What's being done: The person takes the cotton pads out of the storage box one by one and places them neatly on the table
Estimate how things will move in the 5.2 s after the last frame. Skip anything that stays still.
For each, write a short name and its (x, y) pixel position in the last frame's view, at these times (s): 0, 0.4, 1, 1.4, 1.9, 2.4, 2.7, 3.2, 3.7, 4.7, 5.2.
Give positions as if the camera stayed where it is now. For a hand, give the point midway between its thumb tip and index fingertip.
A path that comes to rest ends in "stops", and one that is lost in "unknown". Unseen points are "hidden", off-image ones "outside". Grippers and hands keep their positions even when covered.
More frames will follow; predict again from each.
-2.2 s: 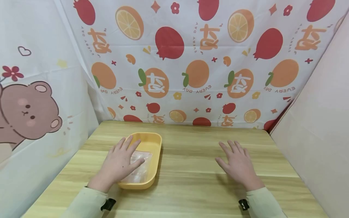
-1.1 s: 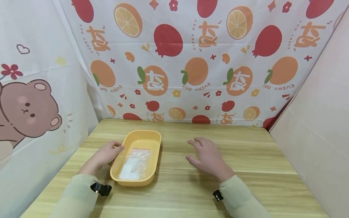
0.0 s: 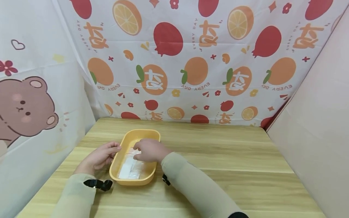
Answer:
small clear zip bag with cotton pad: (133, 163) (132, 165) (133, 162) (135, 162) (136, 160) (154, 147) (170, 152) (172, 162) (170, 162) stops
right hand: (124, 154) (125, 159) (129, 160) (130, 158) (127, 151) (144, 140) (159, 145) (162, 154) (162, 155) (158, 147) (151, 139)

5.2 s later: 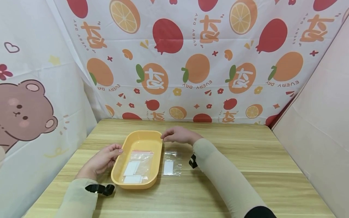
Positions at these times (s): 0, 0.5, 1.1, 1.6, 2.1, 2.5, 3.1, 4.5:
small clear zip bag with cotton pad: (138, 164) (138, 164) (138, 164) (138, 164) (139, 163) (140, 160) (140, 154) (191, 154)
right hand: (152, 140) (138, 141) (132, 150) (132, 157) (134, 156) (129, 154) (128, 147) (182, 149)

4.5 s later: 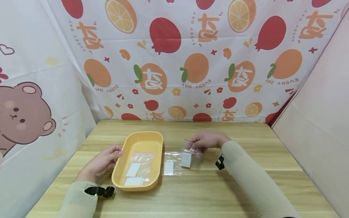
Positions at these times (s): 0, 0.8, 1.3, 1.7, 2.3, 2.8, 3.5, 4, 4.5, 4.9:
small clear zip bag with cotton pad: (191, 154) (193, 164) (193, 165) (193, 164) (192, 164) (188, 167) stops
right hand: (182, 149) (185, 157) (181, 154) (182, 153) (181, 153) (183, 150) (167, 146) (150, 144) (137, 151) (134, 155)

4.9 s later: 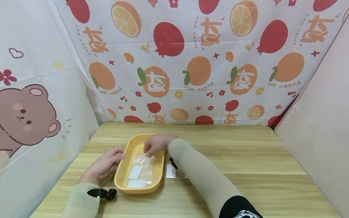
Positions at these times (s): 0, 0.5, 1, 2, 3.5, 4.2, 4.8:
small clear zip bag with cotton pad: (141, 168) (141, 168) (142, 165) (144, 155) (204, 159) (214, 163) (213, 166)
right hand: (137, 156) (136, 160) (138, 158) (130, 149) (191, 155) (201, 160) (200, 157)

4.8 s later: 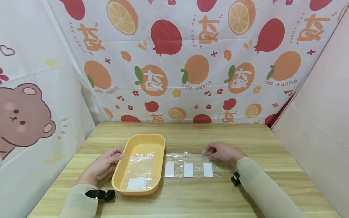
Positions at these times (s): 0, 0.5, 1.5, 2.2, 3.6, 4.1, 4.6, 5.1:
larger clear zip bag with cotton pad: (140, 172) (140, 172) (140, 172) (140, 172) (138, 162) (144, 157) (156, 146) (199, 148)
right hand: (199, 156) (195, 148) (146, 150) (133, 157) (131, 152) (134, 143) (150, 133) (191, 140)

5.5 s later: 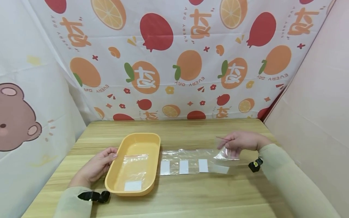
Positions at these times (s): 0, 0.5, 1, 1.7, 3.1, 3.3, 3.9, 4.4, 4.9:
larger clear zip bag with cotton pad: (226, 156) (234, 171) (230, 167) (228, 166) (224, 169) stops
right hand: (214, 150) (219, 160) (214, 154) (212, 151) (166, 147) (152, 148) (128, 155) (129, 160) (130, 161)

